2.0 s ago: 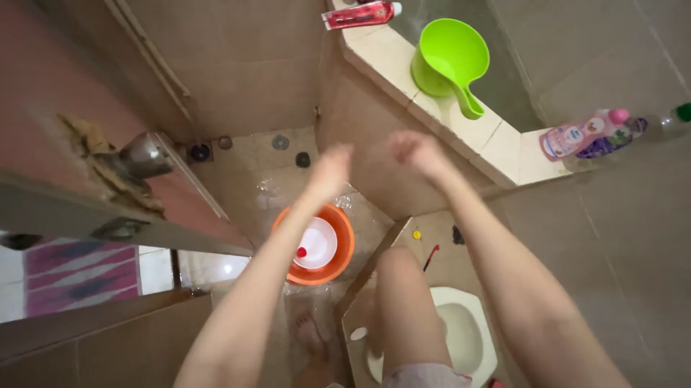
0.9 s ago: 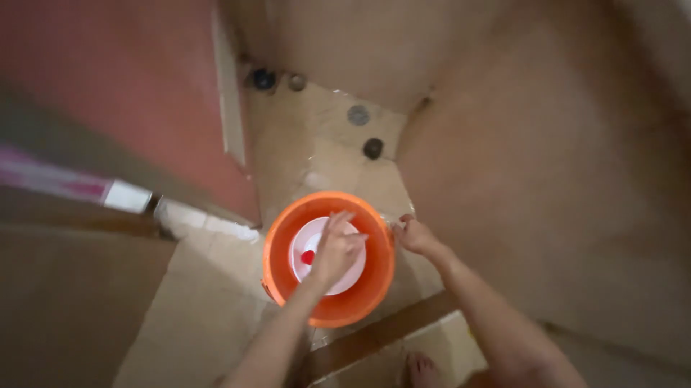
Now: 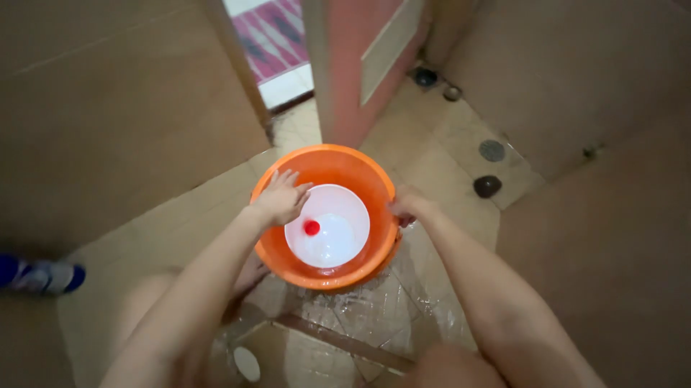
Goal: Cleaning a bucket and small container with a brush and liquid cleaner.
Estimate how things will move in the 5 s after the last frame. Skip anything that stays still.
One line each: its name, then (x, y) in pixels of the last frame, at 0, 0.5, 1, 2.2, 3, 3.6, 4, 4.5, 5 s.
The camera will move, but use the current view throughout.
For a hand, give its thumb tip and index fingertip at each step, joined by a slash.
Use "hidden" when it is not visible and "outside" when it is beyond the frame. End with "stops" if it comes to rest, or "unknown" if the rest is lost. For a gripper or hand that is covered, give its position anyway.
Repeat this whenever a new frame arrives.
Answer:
orange plastic bucket: (325, 217) (317, 210) (322, 186) (165, 172) (172, 156) (159, 154) (154, 158) (168, 233) (168, 233)
blue cleaner bottle: (39, 276) (39, 276) (39, 276) (39, 276) (39, 276) (36, 197) (60, 243) (173, 284) (301, 251)
left hand: (308, 194)/(310, 182) (325, 219)/(326, 220) (292, 210)/(287, 209) (98, 177)/(101, 184) (105, 221)/(55, 234) (71, 188)/(9, 206) (86, 231)/(33, 258) (194, 280)/(151, 287) (319, 258)/(293, 244)
right hand: (390, 205)/(398, 215) (390, 186)/(393, 170) (399, 153)/(398, 147) (276, 154)/(279, 160) (234, 160)/(254, 180) (226, 153)/(246, 180) (224, 157)/(243, 182) (277, 212)/(300, 217) (412, 216)/(419, 210)

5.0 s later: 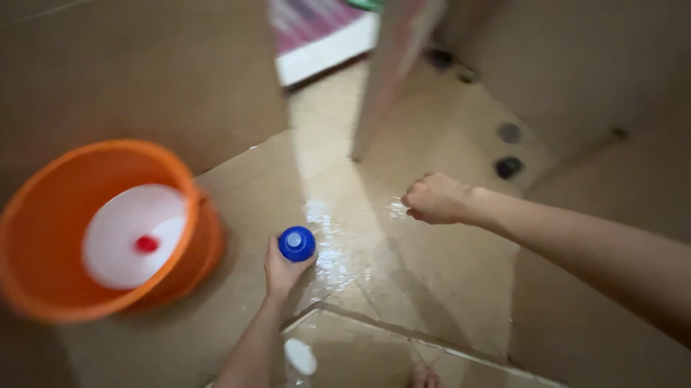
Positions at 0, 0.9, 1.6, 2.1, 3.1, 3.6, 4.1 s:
blue cleaner bottle: (297, 246) (463, 195) stops
left hand: (315, 253)/(288, 238) (541, 294)/(543, 272) (548, 363)/(551, 347) (545, 360)/(540, 350) outside outside outside
right hand: (413, 216)/(420, 209) outside outside outside outside unknown

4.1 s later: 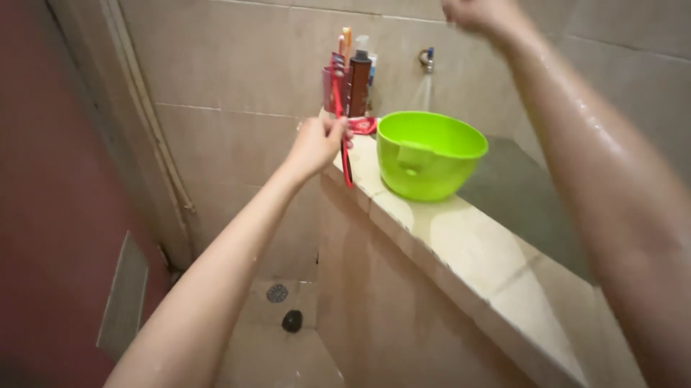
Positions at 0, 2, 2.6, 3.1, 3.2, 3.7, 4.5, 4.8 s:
red toothbrush: (341, 124) (285, 276) outside outside outside outside outside outside
left hand: (345, 119)/(347, 137) (288, 266)/(293, 280) outside outside outside outside outside outside

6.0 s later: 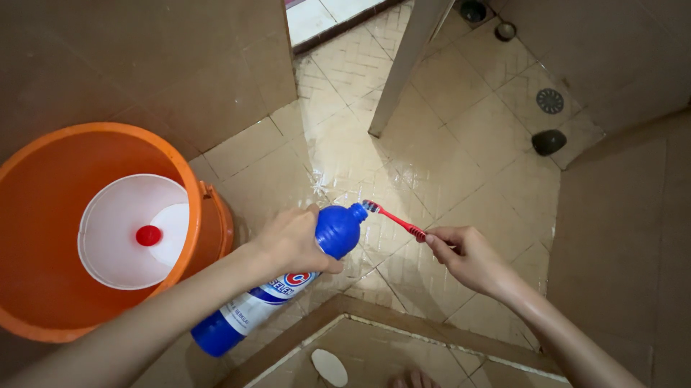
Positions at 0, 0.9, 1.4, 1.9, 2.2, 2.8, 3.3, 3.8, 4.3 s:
orange plastic bucket: (108, 231) (108, 231) (108, 231) (108, 231) (108, 231) (58, 195) (72, 189) (76, 183) (82, 181)
blue cleaner bottle: (285, 278) (244, 301) (129, 307) stops
red toothbrush: (413, 230) (349, 206) (298, 158) (289, 169) (284, 182) (287, 161) (287, 174) (287, 180) (287, 182)
left hand: (335, 269)/(312, 224) (305, 298)/(281, 261) (208, 349)/(183, 311) (70, 269)/(91, 264) (85, 256)/(118, 257) (119, 270)/(144, 265) (128, 265)/(152, 260) (146, 260)/(170, 257) (153, 257)/(176, 253)
right hand: (429, 241)/(422, 242) (364, 206)/(355, 220) (310, 158)/(311, 163) (307, 175)/(308, 174) (299, 184)/(298, 180) (304, 169)/(305, 167) (304, 176)/(303, 170) (304, 178)/(304, 174) (305, 179)/(306, 176)

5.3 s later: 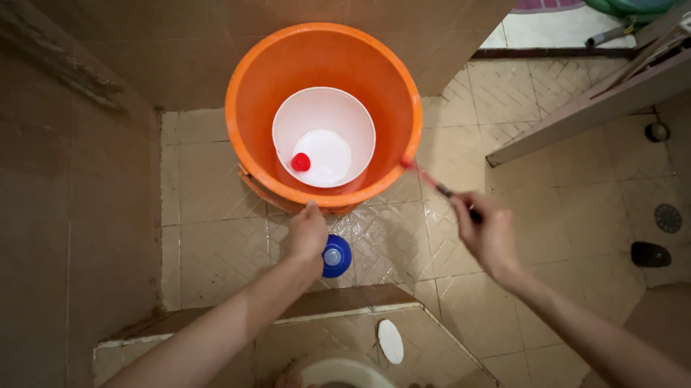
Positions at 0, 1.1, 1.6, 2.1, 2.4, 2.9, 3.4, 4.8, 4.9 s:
red toothbrush: (442, 189) (435, 203) (453, 193) (445, 197) (449, 179) (446, 183) (417, 215) (438, 200) (445, 189)
left hand: (311, 202)/(322, 210) (240, 156)/(252, 167) (250, 174)/(253, 179) (248, 176)/(251, 174) (250, 181)/(251, 170) (251, 182)/(252, 175) (261, 190)/(264, 192) (294, 213)/(268, 206) (295, 213)/(268, 206)
right hand: (451, 204)/(452, 200) (448, 220)/(447, 215) (461, 211)/(461, 209) (459, 207)/(460, 204) (459, 192)/(461, 189) (456, 194)/(457, 192) (434, 227)/(434, 226) (450, 208)/(449, 213) (455, 202)/(454, 207)

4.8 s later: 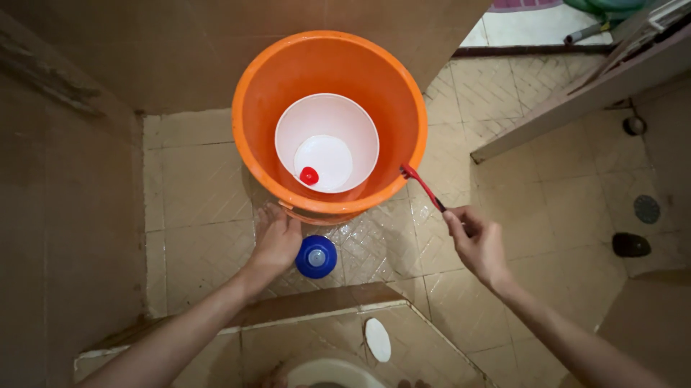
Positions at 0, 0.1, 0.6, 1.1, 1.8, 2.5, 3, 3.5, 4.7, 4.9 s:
orange plastic bucket: (329, 126) (328, 126) (328, 127) (341, 131) (351, 128) (368, 125) (373, 123) (374, 130) stops
red toothbrush: (437, 203) (445, 192) (397, 232) (408, 238) (433, 232) (405, 252) (420, 246) (455, 240) (464, 225) (429, 251)
left hand: (294, 211)/(268, 203) (295, 211)/(268, 204) (294, 210)/(269, 206) (334, 224)/(302, 213) (299, 190)/(309, 201) (330, 200)/(338, 213) (289, 160)/(303, 171) (293, 175)/(307, 187) (280, 125)/(290, 137) (283, 133)/(291, 145)
right hand: (449, 212)/(448, 216) (455, 206)/(453, 211) (412, 244)/(411, 248) (423, 253)/(419, 256) (447, 247)/(443, 253) (417, 267)/(415, 269) (437, 260)/(435, 264) (454, 259)/(451, 261) (467, 244)/(465, 250) (443, 264)/(441, 267)

